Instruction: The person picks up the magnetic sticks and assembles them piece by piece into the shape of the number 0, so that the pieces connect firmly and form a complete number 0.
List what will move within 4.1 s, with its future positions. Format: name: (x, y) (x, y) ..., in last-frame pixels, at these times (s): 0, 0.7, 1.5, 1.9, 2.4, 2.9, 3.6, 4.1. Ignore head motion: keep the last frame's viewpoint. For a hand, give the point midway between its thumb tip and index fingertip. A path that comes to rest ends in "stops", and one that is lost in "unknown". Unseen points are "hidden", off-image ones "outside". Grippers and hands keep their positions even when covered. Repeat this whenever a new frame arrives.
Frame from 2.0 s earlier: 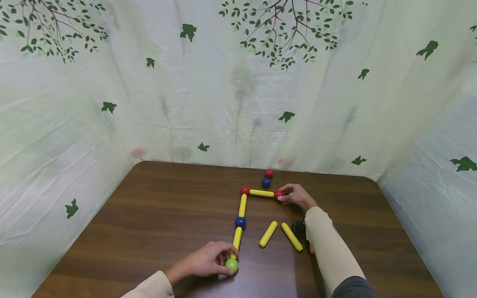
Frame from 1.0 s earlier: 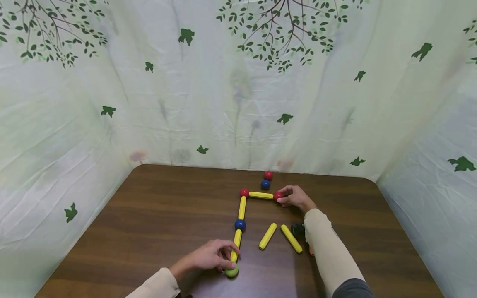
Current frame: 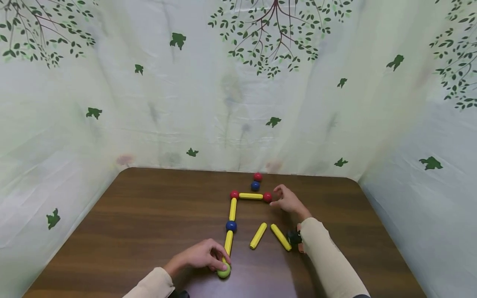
yellow magnetic stick: (259, 235) (257, 241) (253, 268) (249, 271) stops
right hand: (264, 199) (251, 243) (248, 270) (243, 274) (240, 274) (239, 275) (248, 221) (249, 188)

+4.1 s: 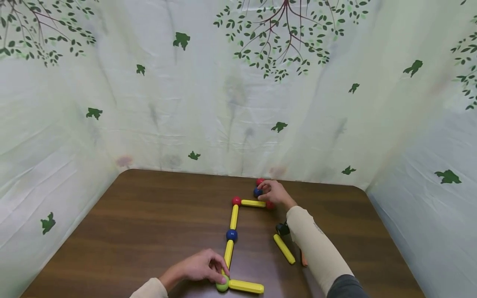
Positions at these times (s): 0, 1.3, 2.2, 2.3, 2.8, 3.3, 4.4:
blue magnetic ball: (258, 193) (259, 194) (267, 241) (269, 246) (274, 270) (277, 285) (270, 288)
right hand: (252, 194) (250, 193) (258, 240) (258, 245) (265, 270) (268, 285) (262, 288)

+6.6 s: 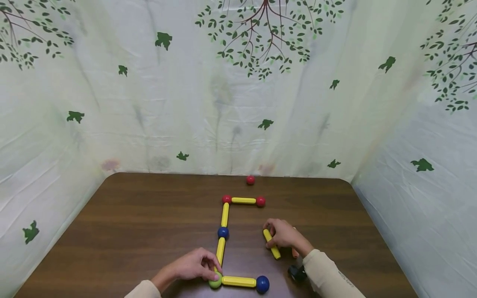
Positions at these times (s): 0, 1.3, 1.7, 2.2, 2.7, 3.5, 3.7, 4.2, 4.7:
yellow magnetic stick: (271, 243) (265, 247) (265, 252) (263, 257) stops
right hand: (258, 238) (255, 237) (254, 242) (252, 247) (252, 248) (254, 242) (254, 227) (250, 194) (245, 181)

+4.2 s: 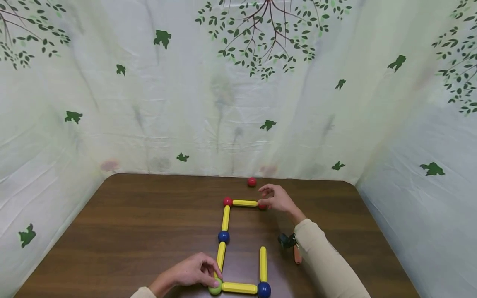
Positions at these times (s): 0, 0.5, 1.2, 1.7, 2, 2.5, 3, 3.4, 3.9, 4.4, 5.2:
red magnetic ball: (252, 182) (252, 182) (252, 181) (253, 181) (252, 181) (252, 181) (262, 185) (266, 215) (265, 231) (263, 236) (264, 238)
left hand: (213, 282) (213, 282) (214, 279) (251, 285) (259, 287) stops
right hand: (252, 197) (247, 183) (244, 183) (244, 183) (244, 184) (244, 183) (254, 188) (257, 214) (255, 231) (253, 236) (277, 227)

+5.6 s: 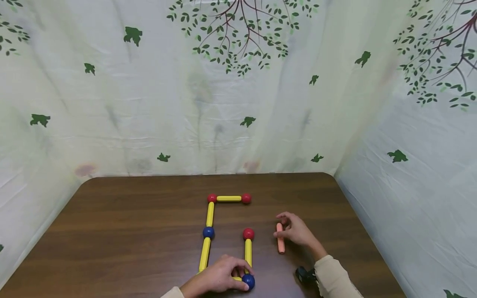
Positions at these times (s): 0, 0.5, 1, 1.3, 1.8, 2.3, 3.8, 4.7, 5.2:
magnetic stick and ball assembly: (209, 233) (209, 233) (209, 233) (209, 233) (209, 233) (209, 233) (207, 234) (198, 234) (201, 234)
yellow magnetic stick: (236, 279) (236, 279) (236, 279) (236, 279) (236, 279) (236, 279) (224, 283) stops
pink magnetic stick: (280, 238) (281, 238) (267, 222) (255, 216) (248, 215) (247, 217) (247, 218) (242, 216) (243, 216)
left hand: (244, 281) (244, 281) (244, 281) (244, 280) (243, 281) (243, 282) (206, 234) (196, 233) (199, 233)
right hand: (268, 226) (268, 229) (256, 213) (247, 207) (241, 208) (240, 210) (238, 234) stops

